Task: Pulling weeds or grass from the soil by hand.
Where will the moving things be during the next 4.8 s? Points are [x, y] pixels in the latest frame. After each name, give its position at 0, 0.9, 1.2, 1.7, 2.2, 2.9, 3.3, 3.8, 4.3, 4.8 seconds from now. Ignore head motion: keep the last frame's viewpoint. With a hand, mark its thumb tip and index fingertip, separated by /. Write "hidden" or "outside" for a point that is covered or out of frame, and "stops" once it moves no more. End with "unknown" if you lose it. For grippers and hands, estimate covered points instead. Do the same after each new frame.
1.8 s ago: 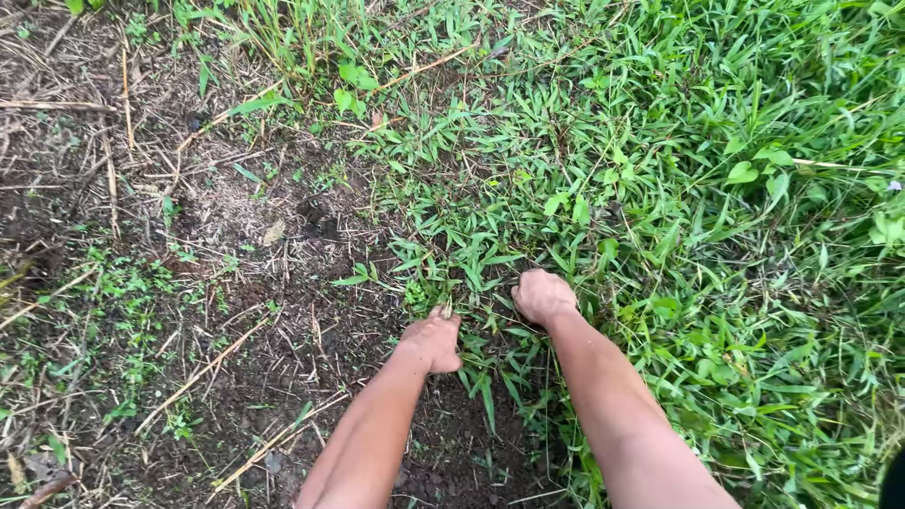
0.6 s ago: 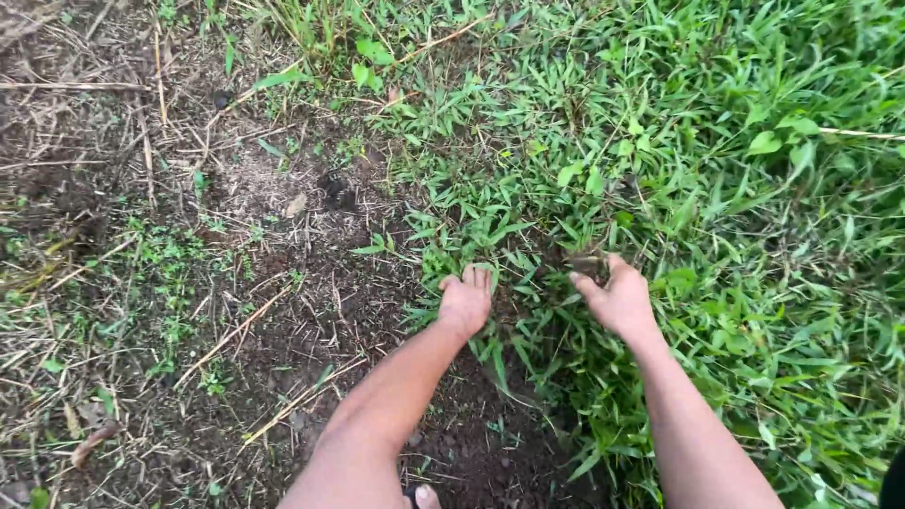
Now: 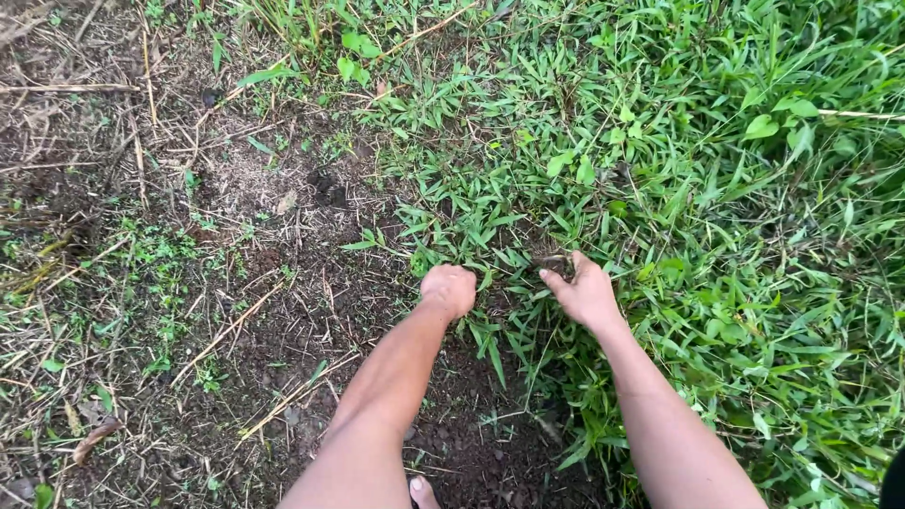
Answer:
clump of grass weeds with roots: [460, 266] [367, 197] [131, 264] [533, 167] [596, 142] hidden hidden hidden hidden hidden
bunch of grass weeds with soil-covered roots: hidden hidden hidden hidden hidden hidden [468, 338] [472, 326] [470, 308] [412, 337]
left hand: [463, 289]/[462, 290] [355, 233]/[349, 247] [128, 256]/[154, 260] [489, 182]/[501, 192] [553, 247]/[526, 141] [416, 268]/[415, 246] [487, 310]/[483, 308] [500, 315]/[471, 307] [471, 323]/[472, 318] [440, 332]/[439, 329]
right hand: [541, 274]/[552, 266] [559, 277]/[566, 284] [580, 309]/[591, 306] [628, 139]/[582, 150] [612, 157]/[609, 115] outside [509, 363]/[492, 344] [557, 319]/[545, 288] [553, 320]/[544, 296] [552, 320]/[547, 301]

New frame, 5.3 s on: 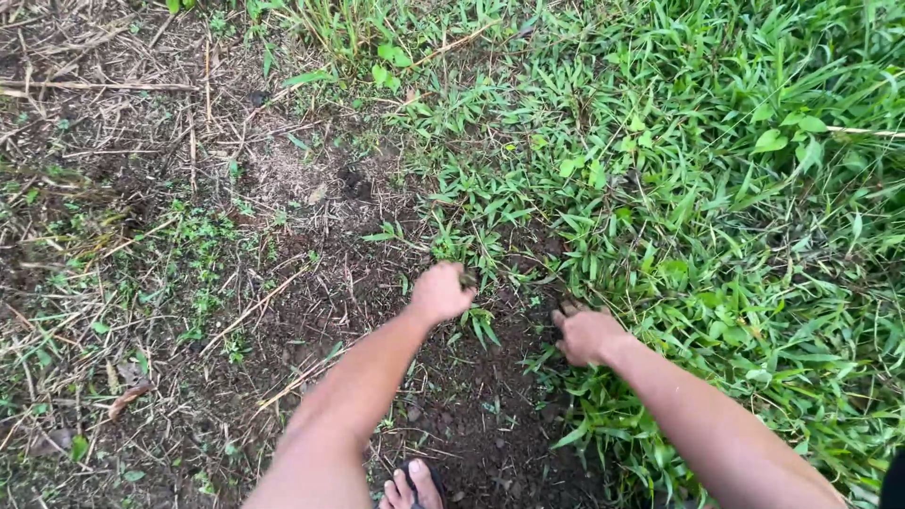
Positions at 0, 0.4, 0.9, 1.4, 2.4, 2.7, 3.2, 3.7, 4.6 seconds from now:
bunch of grass weeds with soil-covered roots: [467, 294] [436, 289] [446, 302] [401, 268] [440, 296] [440, 233] [469, 246] [453, 268] [468, 255]
left hand: [467, 286]/[467, 279] [452, 294]/[454, 278] [455, 305]/[456, 304] [407, 258]/[410, 249] [449, 297]/[444, 294] [449, 207]/[449, 215] [479, 253]/[477, 239] [451, 270]/[450, 272] [477, 250]/[479, 255]
right hand: [561, 341]/[555, 308] [566, 346]/[553, 310] [557, 350]/[548, 310] [548, 355]/[546, 317] [545, 335]/[546, 286] [547, 343]/[544, 286] [544, 349]/[546, 287] [534, 347]/[544, 279] [520, 344]/[541, 280]

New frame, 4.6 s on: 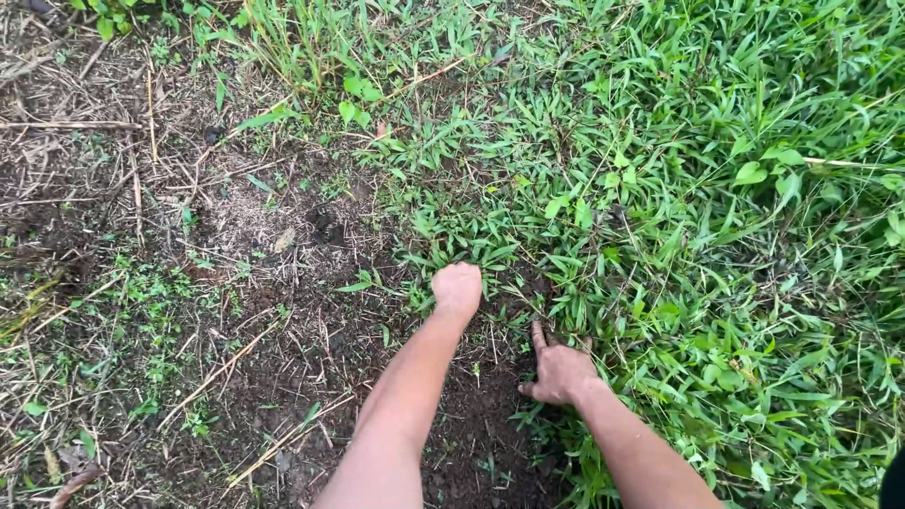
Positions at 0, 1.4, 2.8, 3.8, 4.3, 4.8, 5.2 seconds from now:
bunch of grass weeds with soil-covered roots: [455, 286] [458, 296] [462, 287] [511, 284] [498, 273] [496, 277] [367, 212]
left hand: [465, 281]/[467, 285] [463, 302]/[468, 278] [469, 280]/[472, 268] [500, 281]/[516, 268] [484, 274]/[496, 257] [485, 283]/[496, 264] [364, 190]/[364, 208]
right hand: [519, 389]/[538, 317] [517, 394]/[533, 326] [511, 399]/[531, 322] stops

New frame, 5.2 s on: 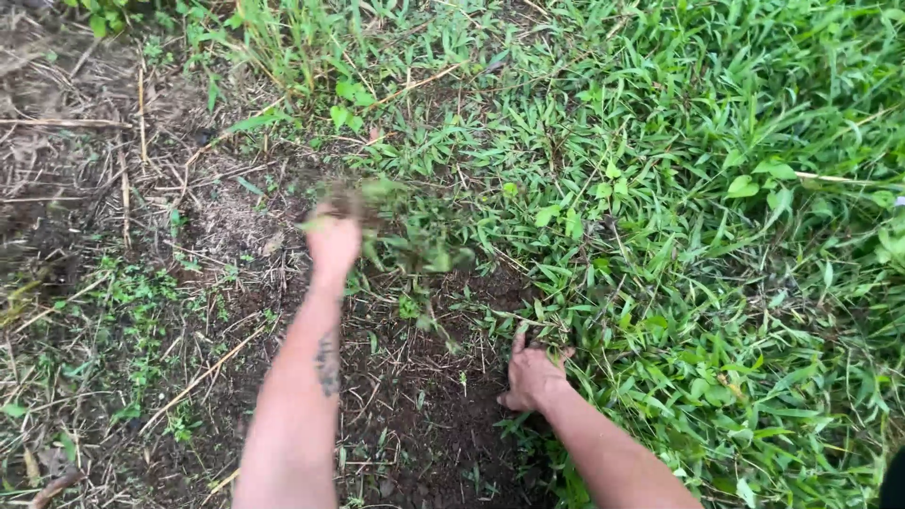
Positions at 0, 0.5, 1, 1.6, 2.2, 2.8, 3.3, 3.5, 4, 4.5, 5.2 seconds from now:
bunch of grass weeds with soil-covered roots: [361, 215] [518, 286] [499, 271] [496, 278] [358, 238] [292, 294] [301, 280] [337, 257] [494, 262] [796, 210] hidden
left hand: [358, 193]/[357, 211] [500, 289]/[513, 274] [494, 265]/[488, 251] [488, 280]/[486, 275] [368, 234]/[348, 235] [280, 300]/[276, 300] [290, 276]/[282, 268] [320, 265]/[324, 267] [514, 266]/[522, 262] [461, 244]/[485, 225] [379, 267]/[373, 252]
right hand: [499, 402]/[521, 328] [500, 404]/[522, 328] [506, 397]/[526, 323] [501, 401]/[523, 326] [483, 323]/[494, 321] [486, 289]/[491, 282] [556, 271]/[555, 271] [624, 243]/[614, 248] [490, 284]/[496, 257] [790, 218]/[793, 192] [553, 313]/[557, 297]

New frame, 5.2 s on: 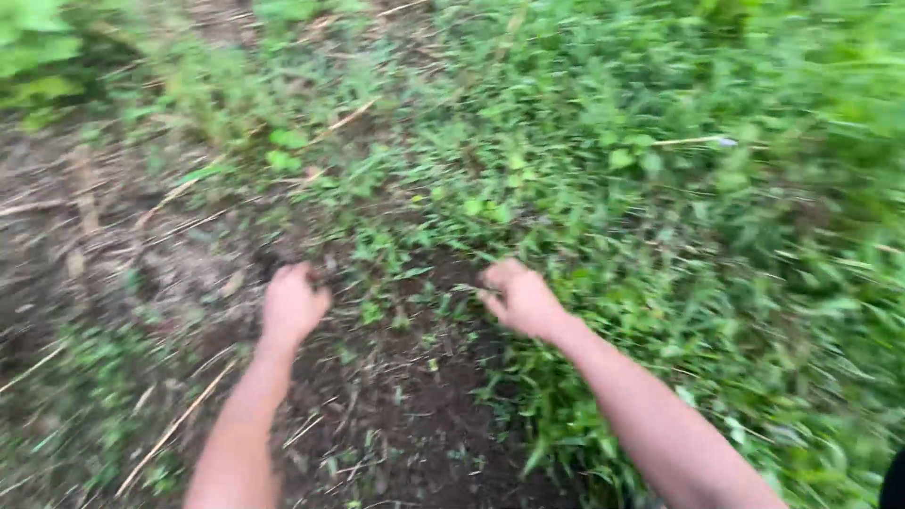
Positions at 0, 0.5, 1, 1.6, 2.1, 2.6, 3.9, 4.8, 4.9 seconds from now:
left hand: [321, 290]/[314, 277] [423, 281]/[418, 282] [435, 301]/[428, 299] [414, 334]/[415, 332] [389, 349]/[382, 342] [373, 358]/[371, 357] [421, 349]/[421, 316] [415, 337]/[420, 318] [415, 330]/[420, 320]
right hand: [482, 296]/[484, 282] [472, 306]/[473, 271] [550, 238]/[545, 253] [477, 327]/[480, 314] [459, 331]/[481, 327] [460, 314]/[472, 324] [465, 327]/[464, 314] [427, 385]/[433, 381] [426, 379]/[434, 377]

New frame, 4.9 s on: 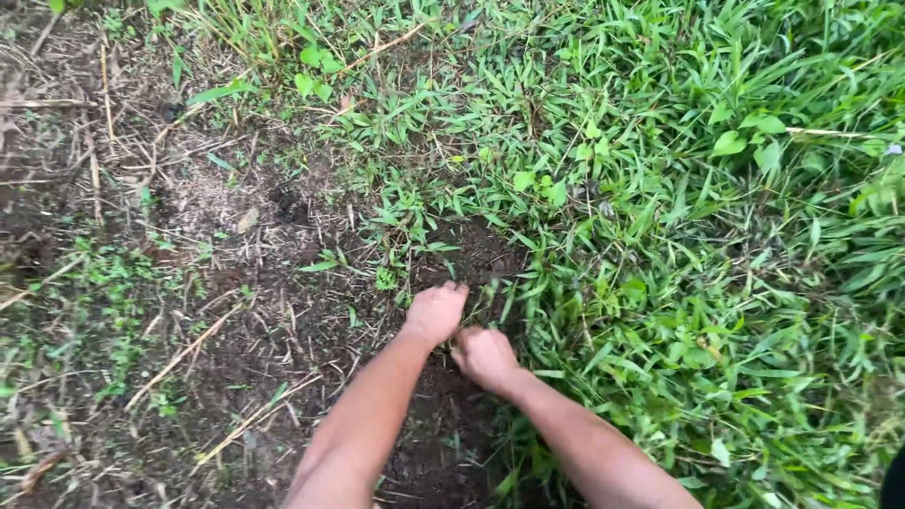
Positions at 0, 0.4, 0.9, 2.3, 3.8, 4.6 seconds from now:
small tuft of grass weeds: hidden hidden [452, 300] [391, 244] [388, 257] [391, 261]
left hand: [449, 303]/[455, 293] [452, 300]/[453, 293] [456, 312]/[450, 306] [393, 225]/[384, 229] [395, 228]/[384, 232] [379, 236]/[377, 233]
right hand: [451, 358]/[461, 356] [498, 309]/[499, 299] [491, 310]/[495, 307] [519, 302]/[525, 301] [462, 331]/[481, 298] [469, 351]/[486, 296]

